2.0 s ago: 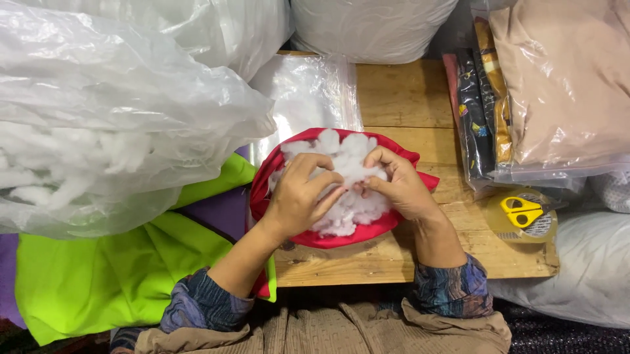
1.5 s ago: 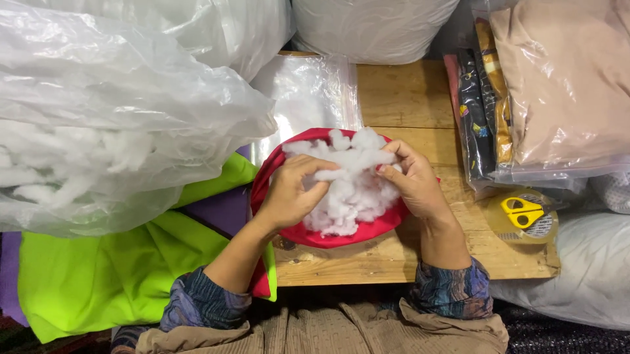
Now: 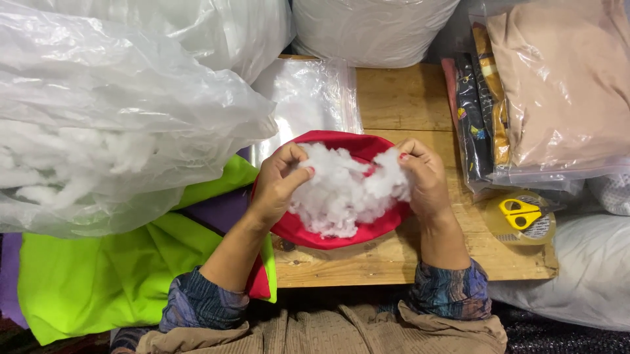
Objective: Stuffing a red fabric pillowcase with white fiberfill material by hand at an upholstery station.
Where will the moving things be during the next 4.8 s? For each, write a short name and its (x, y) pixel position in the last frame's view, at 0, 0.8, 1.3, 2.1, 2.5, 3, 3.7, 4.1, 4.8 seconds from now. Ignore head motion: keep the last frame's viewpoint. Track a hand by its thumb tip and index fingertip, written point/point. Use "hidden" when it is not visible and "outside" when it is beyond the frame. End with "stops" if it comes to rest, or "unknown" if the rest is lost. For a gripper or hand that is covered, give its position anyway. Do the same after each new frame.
left hand: (311, 170)/(304, 167) (334, 188)/(335, 177) (338, 186)/(338, 188) (320, 178)/(327, 142) (316, 179)/(320, 135) (336, 182)/(339, 184) (327, 187)/(333, 184) (336, 188)/(342, 174) (345, 210)/(348, 180)
right hand: (400, 158)/(401, 163) (337, 194)/(340, 174) (363, 178)/(364, 177) (368, 177)/(376, 150) (368, 189)/(378, 150) (365, 185)/(359, 180) (373, 177)/(371, 165) (389, 180)/(385, 140) (393, 171)/(390, 176)

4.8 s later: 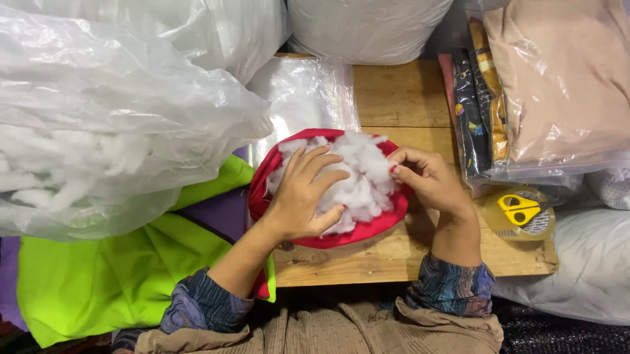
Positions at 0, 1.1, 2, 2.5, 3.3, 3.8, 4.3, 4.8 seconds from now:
large mound of white fiberfill: (343, 181) (350, 180) (335, 186) (337, 181) (338, 184) (332, 187) (345, 168) (329, 180)
left hand: (343, 209)/(346, 178) (311, 173)/(305, 174) (305, 163)/(310, 155) (332, 182)/(332, 183) (328, 196)/(329, 180) (330, 232)/(337, 193) (311, 180)/(311, 170) (317, 186)/(303, 180)
right hand: (391, 169)/(389, 174) (446, 159)/(447, 163) (352, 204)/(347, 185) (339, 195)/(338, 178) (341, 202)/(340, 166) (376, 216)/(369, 197) (388, 195)/(385, 177) (340, 190)/(329, 174)

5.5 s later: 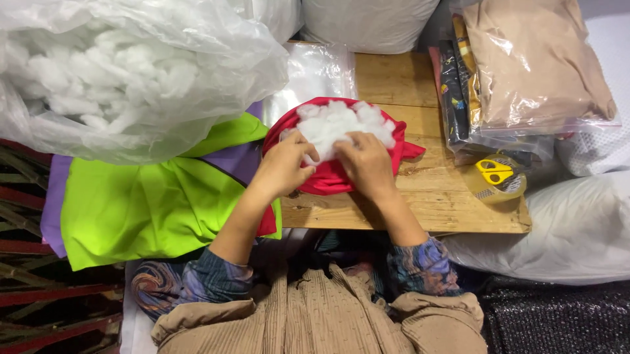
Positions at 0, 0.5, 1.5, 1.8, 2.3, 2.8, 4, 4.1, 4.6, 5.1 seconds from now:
large mound of white fiberfill: (339, 130) (342, 129) (344, 130) (335, 140) (334, 136) (338, 137) (334, 141) (335, 140) (335, 135) (336, 145)
left hand: (312, 171)/(315, 163) (308, 141)/(309, 138) (305, 127)/(308, 118) (324, 160)/(328, 145) (317, 178)/(313, 165) (311, 155)/(305, 155) (322, 162)/(333, 123) (319, 150)/(328, 124) (366, 147)/(361, 112) (341, 157)/(344, 141)
right hand: (339, 151)/(338, 150) (343, 157)/(344, 149) (396, 120)/(398, 122) (340, 165)/(339, 144) (333, 177)/(326, 162) (369, 146)/(368, 144) (338, 167)/(336, 134) (339, 160)/(337, 135) (374, 142)/(363, 117) (410, 124)/(408, 122)

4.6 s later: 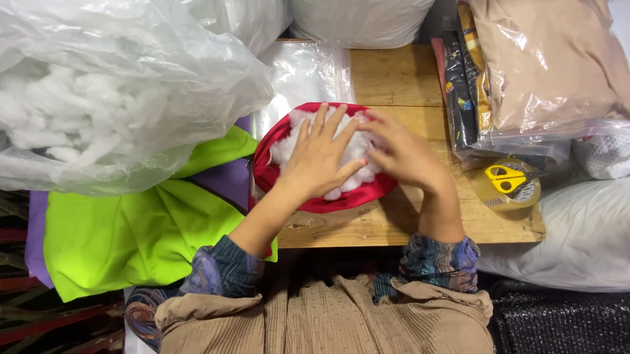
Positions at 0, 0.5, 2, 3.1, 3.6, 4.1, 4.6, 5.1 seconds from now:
small tuft of white fiberfill: hidden hidden (137, 109) (251, 92) (301, 112) (302, 127) (303, 132) (300, 127)
elongated clump of white fiberfill: hidden hidden hidden (184, 92) (221, 182) (213, 187) (198, 201) (183, 198)
left hand: (363, 163)/(356, 122) (337, 167)/(340, 149) (143, 118)/(134, 105) (275, 115)/(267, 118) (305, 126)/(299, 122) (317, 140)/(315, 105) (313, 144)/(316, 117) (312, 139)/(307, 121)
right hand: (372, 156)/(359, 128) (412, 127)/(409, 124) (154, 112)/(153, 111) (265, 101)/(261, 89) (311, 115)/(305, 103) (318, 127)/(323, 102) (320, 135)/(317, 126) (318, 136)/(316, 127)

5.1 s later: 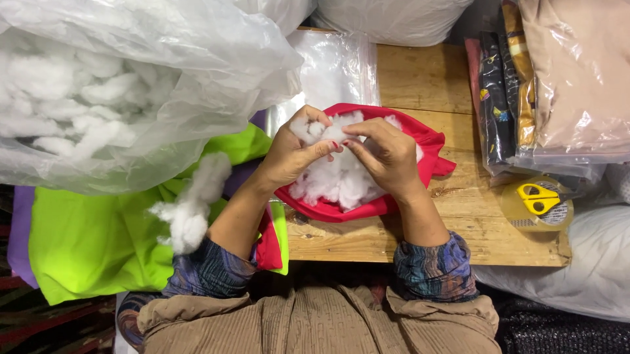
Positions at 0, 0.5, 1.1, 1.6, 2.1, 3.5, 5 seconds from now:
large mound of white fiberfill: (349, 169) (349, 169) (349, 169) (349, 169) (357, 153) stops
small tuft of white fiberfill: (327, 130) (327, 124) (340, 126) (338, 134) hidden hidden hidden
left hand: (340, 144)/(334, 123) (318, 138)/(330, 100) (331, 141)/(330, 110) (326, 143)/(329, 112) (317, 135)/(315, 103) (312, 150)/(323, 123) (333, 140)/(339, 128)
right hand: (347, 142)/(346, 132) (392, 115)/(391, 109) (352, 139)/(362, 96) (366, 129)/(360, 125) (440, 118)/(437, 113) (350, 147)/(346, 144) (400, 126)/(389, 120)

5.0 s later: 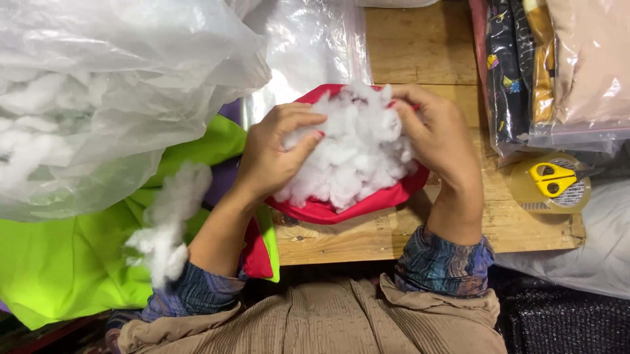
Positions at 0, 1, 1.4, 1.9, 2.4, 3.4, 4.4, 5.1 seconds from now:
large mound of white fiberfill: (345, 148) (334, 158) (352, 152) (336, 158) (334, 157) (343, 156) (340, 156) (344, 153)
left hand: (318, 135)/(323, 120) (314, 136)/(315, 124) (304, 133)/(313, 114) (320, 153)/(325, 111) (312, 130)/(312, 107) (309, 136)/(303, 124) (321, 142)/(317, 130) (311, 134)/(307, 121)
right hand: (396, 113)/(382, 106) (349, 135)/(344, 136) (413, 106)/(412, 114) (361, 120)/(356, 116) (352, 141)/(351, 149) (395, 108)/(392, 112) (317, 169)/(323, 126) (391, 125)/(393, 126)

